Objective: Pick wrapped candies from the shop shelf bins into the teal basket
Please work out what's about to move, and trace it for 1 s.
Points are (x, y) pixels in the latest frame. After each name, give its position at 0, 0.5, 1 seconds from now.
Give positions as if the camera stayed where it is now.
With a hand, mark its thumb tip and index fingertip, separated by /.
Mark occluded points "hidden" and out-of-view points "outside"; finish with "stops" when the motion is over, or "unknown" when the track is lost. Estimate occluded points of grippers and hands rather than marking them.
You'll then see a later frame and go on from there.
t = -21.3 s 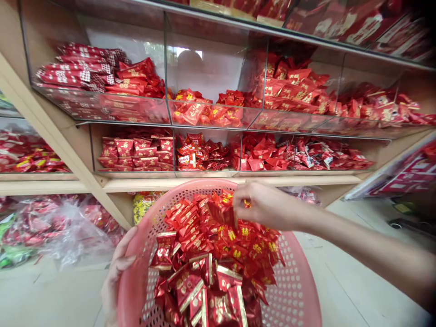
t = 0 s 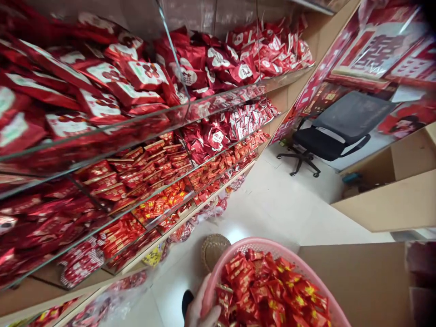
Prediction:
pink plastic basket of red candies: (271, 300) (269, 264) (245, 248)
left hand: (219, 303)/(213, 272) (228, 267)/(220, 254) (215, 244)/(210, 239)

